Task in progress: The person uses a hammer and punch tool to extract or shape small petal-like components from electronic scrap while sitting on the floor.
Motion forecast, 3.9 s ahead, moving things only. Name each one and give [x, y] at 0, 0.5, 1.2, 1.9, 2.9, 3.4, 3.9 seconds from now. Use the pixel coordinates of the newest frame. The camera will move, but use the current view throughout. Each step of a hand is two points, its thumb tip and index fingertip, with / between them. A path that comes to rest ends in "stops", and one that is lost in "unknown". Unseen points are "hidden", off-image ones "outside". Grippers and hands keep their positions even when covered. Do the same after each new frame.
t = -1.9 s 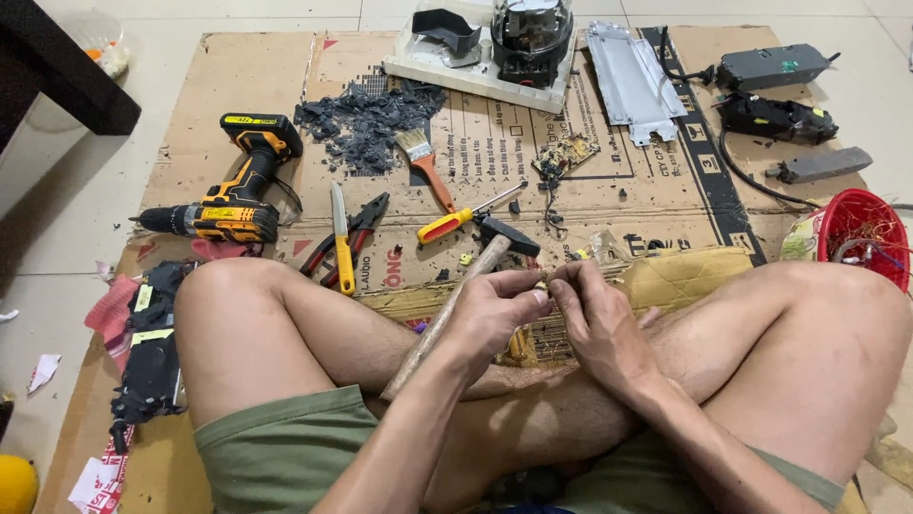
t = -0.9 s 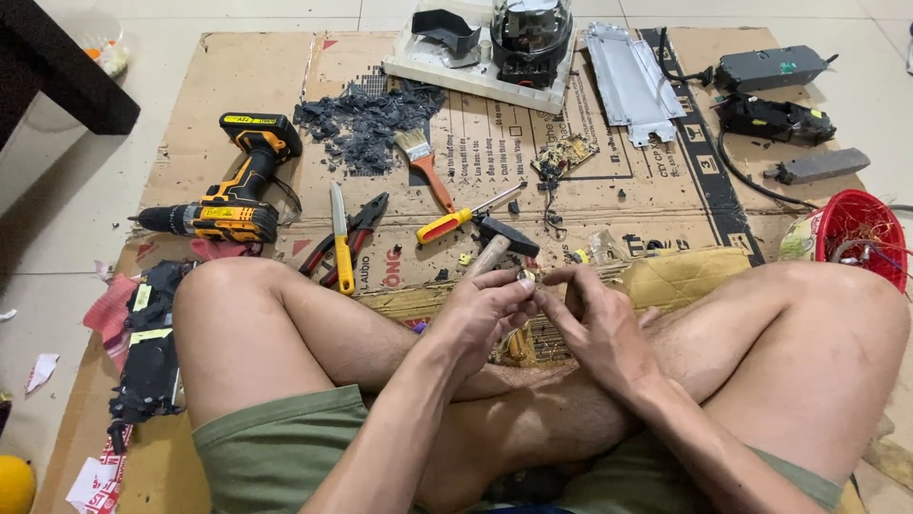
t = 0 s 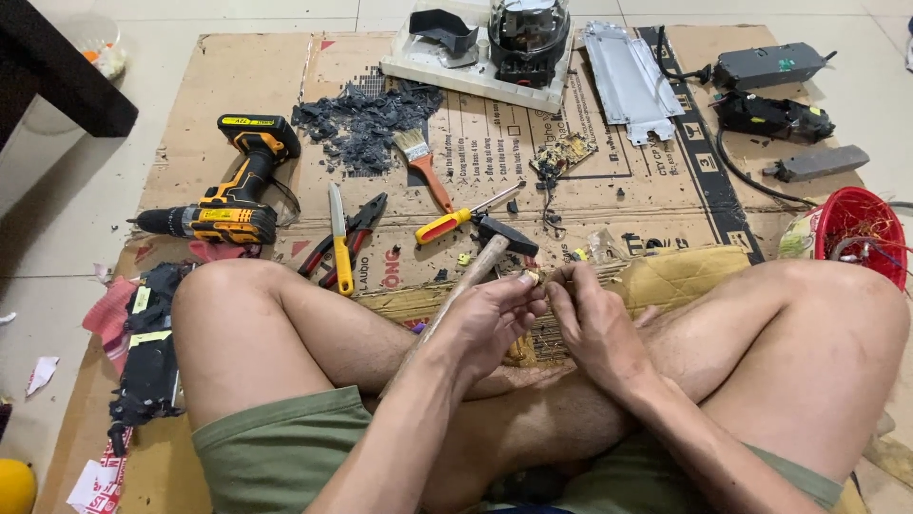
small transformer coil: [532, 280] [531, 286] [527, 280] [522, 290] [514, 286] [521, 293] [495, 283]
left hand: [529, 276]/[534, 278] [535, 289]/[525, 287] [521, 279]/[523, 282] [513, 277]/[515, 288] [510, 265]/[509, 280] [523, 275]/[525, 293] [487, 264]/[494, 280]
right hand: [552, 289]/[555, 287] [551, 292]/[553, 286] [544, 296]/[546, 294] [559, 279]/[547, 288] [584, 260]/[567, 276] [599, 250]/[584, 265] [604, 248]/[587, 263]

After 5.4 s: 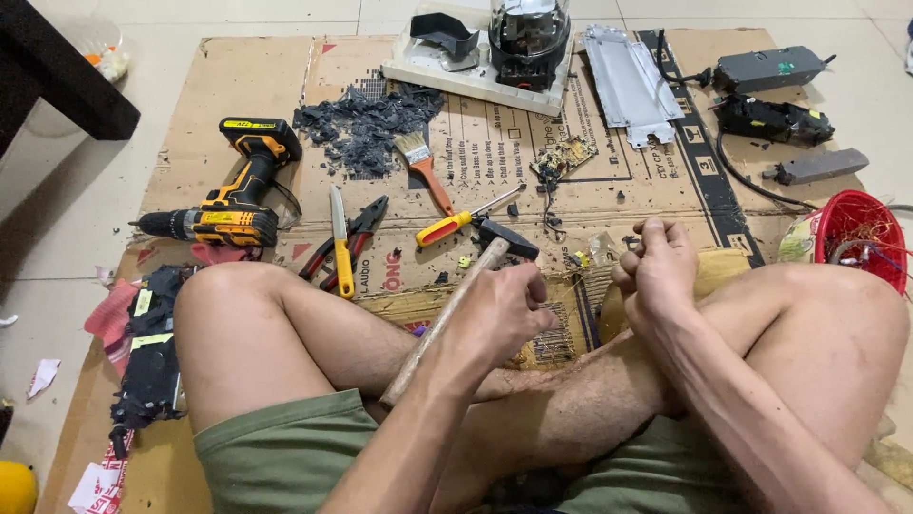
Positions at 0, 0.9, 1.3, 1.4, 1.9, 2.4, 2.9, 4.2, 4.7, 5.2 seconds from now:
small transformer coil: [539, 303] [522, 289] [524, 287] [524, 288] [542, 290] [525, 300] [553, 321] [532, 298] [527, 308] [551, 305]
left hand: [553, 321]/[543, 309] [517, 294]/[517, 278] [513, 296]/[517, 281] [512, 290]/[516, 280] [538, 308]/[542, 291] [523, 305]/[525, 295] [551, 329]/[555, 317] [529, 309]/[533, 295] [530, 317]/[524, 301] [552, 320]/[550, 304]
right hand: [657, 219]/[649, 224] [543, 287]/[536, 293] [543, 297]/[533, 304] [541, 301]/[533, 307] [556, 282]/[549, 300] [565, 275]/[555, 297] [573, 272]/[565, 295] [539, 300]/[552, 330] [533, 317]/[540, 331] [561, 286]/[557, 310]

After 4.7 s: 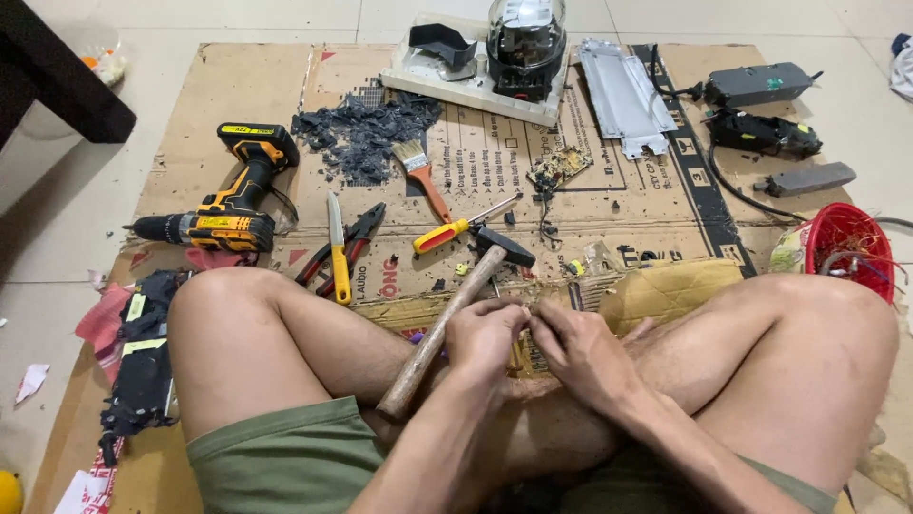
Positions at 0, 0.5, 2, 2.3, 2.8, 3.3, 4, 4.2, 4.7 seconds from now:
small transformer coil: [525, 313] [549, 310] [504, 297] [503, 300] [492, 300] [493, 297] [501, 275] [513, 270] [518, 290]
tangle of thin copper wire: hidden hidden [524, 305] [514, 319] [512, 324] [517, 326] [522, 310] [523, 305] [527, 293]
left hand: [528, 322]/[522, 305] [551, 325]/[549, 309] [490, 297]/[495, 289] [502, 312]/[508, 295] [489, 309]/[492, 300] [494, 310]/[493, 299] [488, 277]/[482, 273] [500, 271]/[496, 267] [508, 303]/[513, 290]
right hand: [531, 322]/[538, 336] [559, 291]/[555, 315] [530, 304]/[521, 310] [525, 320]/[523, 331] [526, 326]/[520, 340] [530, 324]/[522, 336] [542, 293]/[545, 287] [530, 285]/[525, 272] [539, 282]/[530, 300]

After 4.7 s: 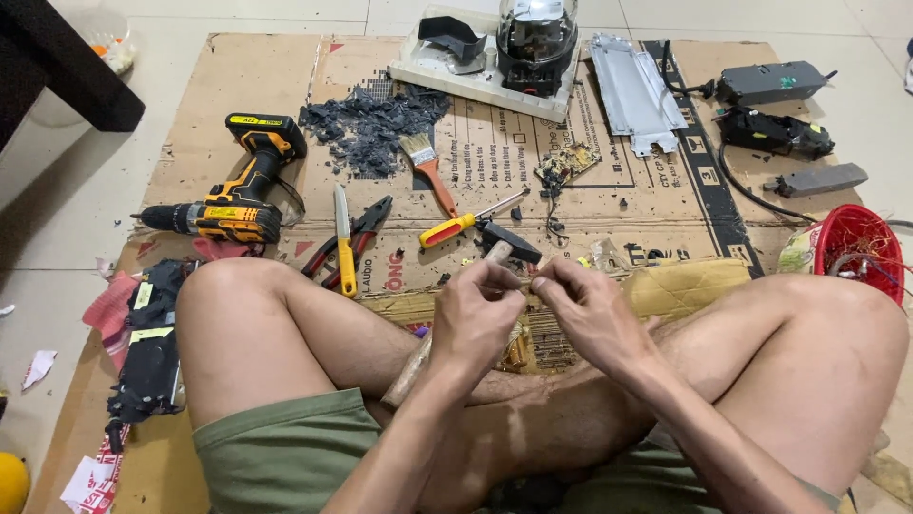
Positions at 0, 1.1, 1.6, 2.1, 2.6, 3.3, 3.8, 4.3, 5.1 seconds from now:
small transformer coil: [525, 287] [510, 292] [499, 296] [515, 262] hidden hidden hidden hidden hidden
tangle of thin copper wire: [534, 290] [522, 318] [578, 267] [566, 305] [687, 243] [534, 311] [513, 300] [530, 322] hidden
left hand: [515, 299]/[520, 287] [501, 284]/[496, 277] [487, 291]/[482, 284] [508, 272]/[504, 254] [492, 265]/[497, 270] [500, 267]/[523, 285] [477, 254]/[527, 266] [520, 247]/[532, 276] [616, 316]/[582, 286]
right hand: [547, 279]/[536, 297] [543, 326]/[517, 334] [592, 238]/[588, 246] [567, 319]/[554, 315] [695, 220]/[698, 235] [558, 263]/[517, 253] [518, 275]/[500, 300] [522, 288]/[519, 266] [589, 274]/[546, 293]

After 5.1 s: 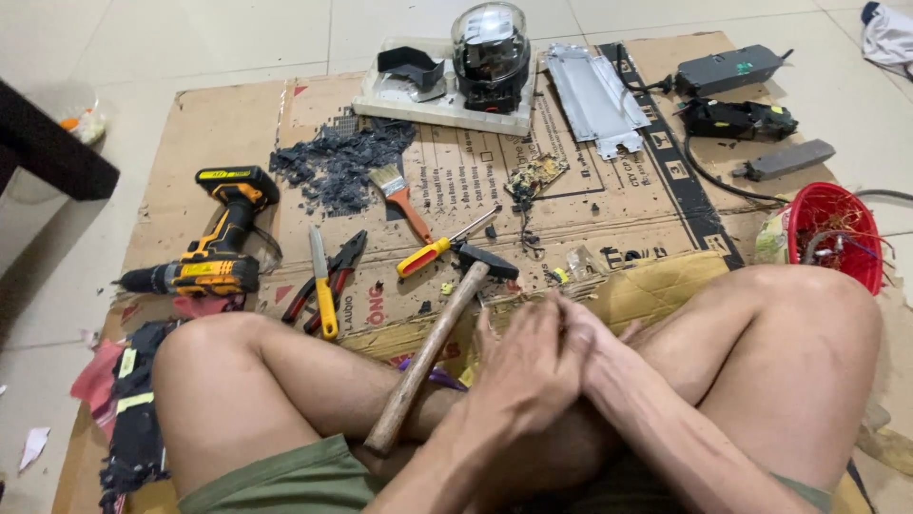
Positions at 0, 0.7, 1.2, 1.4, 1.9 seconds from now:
wooden-handled hammer: [441, 328] [446, 318] [426, 260] [370, 237] [348, 234]
left hand: [578, 324]/[551, 294] [455, 338]/[431, 320] [415, 305]/[404, 299] [374, 260]/[361, 269] [358, 246]/[351, 228]
right hand: [561, 281]/[522, 303] outside/[867, 162] unknown

